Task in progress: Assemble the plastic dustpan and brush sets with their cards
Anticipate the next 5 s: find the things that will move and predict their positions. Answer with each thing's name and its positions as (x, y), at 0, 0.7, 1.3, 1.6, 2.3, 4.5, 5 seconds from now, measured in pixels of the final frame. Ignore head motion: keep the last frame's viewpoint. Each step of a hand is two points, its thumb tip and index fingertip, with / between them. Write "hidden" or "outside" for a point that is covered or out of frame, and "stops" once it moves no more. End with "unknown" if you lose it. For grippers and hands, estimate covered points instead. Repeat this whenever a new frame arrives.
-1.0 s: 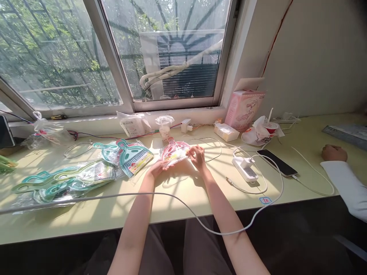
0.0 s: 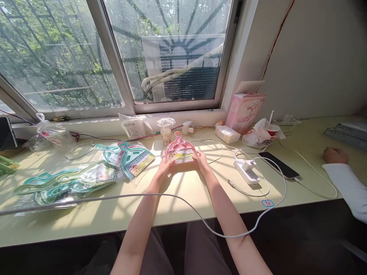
pink dustpan and brush set with card: (181, 150) (179, 152) (199, 145) (208, 150) stops
teal plastic dustpan: (135, 159) (135, 159) (135, 159) (135, 159) (135, 159) (171, 161) (173, 154)
small teal brush: (136, 160) (136, 160) (136, 160) (136, 160) (136, 159) (170, 162) (172, 156)
colorful printed card: (142, 165) (142, 165) (142, 165) (142, 165) (142, 165) (180, 164) (180, 162)
right hand: (189, 153)/(192, 152) (179, 155)/(181, 158) (202, 148)/(204, 151) (209, 149)/(210, 151) (183, 160)/(185, 169) (177, 160)/(184, 162) (179, 160)/(184, 162)

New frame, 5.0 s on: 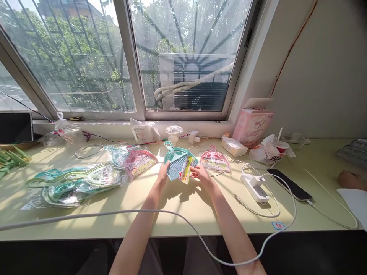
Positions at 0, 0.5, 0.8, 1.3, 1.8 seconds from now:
teal plastic dustpan: (179, 162) (163, 155) (185, 164) (166, 155) (169, 179)
small teal brush: (178, 163) (163, 157) (187, 163) (201, 166) (206, 190)
colorful printed card: (186, 170) (219, 160) stops
left hand: (171, 156)/(173, 159) (154, 155)/(154, 152) (183, 169)/(180, 160) (162, 153)/(164, 156) (164, 166)/(160, 174)
right hand: (185, 168)/(190, 171) (217, 160)/(227, 156) (191, 160)/(192, 161) (198, 157)/(201, 163) (202, 175)/(205, 174)

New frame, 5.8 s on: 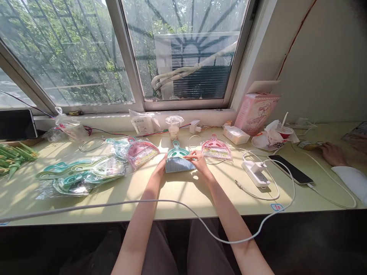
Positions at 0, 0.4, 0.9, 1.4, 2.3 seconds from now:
teal plastic dustpan: (179, 159) (178, 157) (175, 150) (183, 151) (189, 148)
small teal brush: (179, 161) (178, 159) (175, 150) (183, 151) (189, 148)
colorful printed card: hidden (179, 163) (178, 153) (186, 156) (192, 152)
left hand: (171, 152)/(176, 152) (177, 157)/(175, 156) (171, 153)/(169, 152) (163, 148)/(158, 145) unknown
right hand: (186, 158)/(183, 159) (187, 161)/(183, 161) (186, 153)/(186, 149) (185, 156)/(191, 156) (192, 153)/(195, 153)

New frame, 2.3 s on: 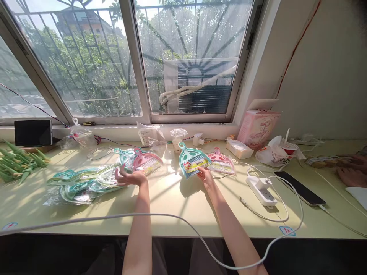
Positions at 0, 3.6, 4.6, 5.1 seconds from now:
teal plastic dustpan: (193, 160) (187, 157) (196, 156) (168, 175)
small teal brush: (193, 160) (188, 159) (196, 156) (170, 175)
colorful printed card: (196, 164) (191, 165) (198, 165) (175, 184)
clear plastic bag: hidden (191, 170) (196, 168) (174, 186)
right hand: (195, 165)/(198, 166) (189, 163)/(193, 165) (200, 158)/(202, 164) (175, 175)/(180, 176)

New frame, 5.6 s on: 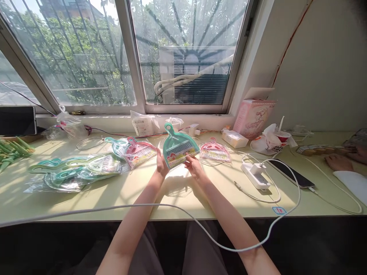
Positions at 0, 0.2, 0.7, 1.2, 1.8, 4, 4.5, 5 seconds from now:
teal plastic dustpan: (179, 147) (184, 146) (187, 147) (188, 146) (167, 148) (182, 150) stops
small teal brush: (180, 148) (184, 146) (187, 147) (188, 147) (167, 148) (182, 150) stops
colorful printed card: (182, 157) (186, 156) (189, 157) (190, 156) (170, 152) (184, 156) stops
clear plastic bag: (182, 158) (185, 156) (189, 155) (189, 153) (169, 152) (183, 153) stops
left hand: (165, 142)/(176, 142) (175, 146)/(177, 146) (185, 154)/(182, 151) unknown
right hand: (182, 152)/(185, 154) (185, 150)/(189, 153) (189, 151)/(192, 153) (190, 150)/(192, 154) (192, 151)/(191, 144) (195, 152)/(191, 153) (195, 150)/(191, 150) unknown

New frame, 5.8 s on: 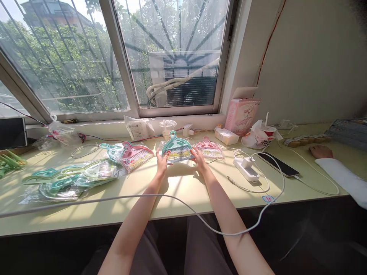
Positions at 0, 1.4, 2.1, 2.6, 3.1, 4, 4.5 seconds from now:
teal plastic dustpan: (177, 150) (204, 146) stops
small teal brush: (177, 150) (204, 146) stops
colorful printed card: (178, 155) (203, 151) (207, 151) stops
clear plastic bag: (178, 152) (204, 148) stops
pink dustpan and brush set with card: (136, 157) (136, 157) (137, 156) (137, 154) (172, 150) stops
left hand: (169, 152)/(158, 147) (160, 154)/(160, 154) (132, 163)/(121, 161) (128, 159)/(125, 156) (166, 148)/(163, 148) (168, 152)/(166, 145) (163, 150)/(165, 145)
right hand: (188, 148)/(186, 146) (208, 148)/(212, 152) (176, 167)/(176, 168) (174, 167)/(175, 167) (180, 157)/(179, 158) (174, 160)/(173, 160) (179, 156)/(182, 157)

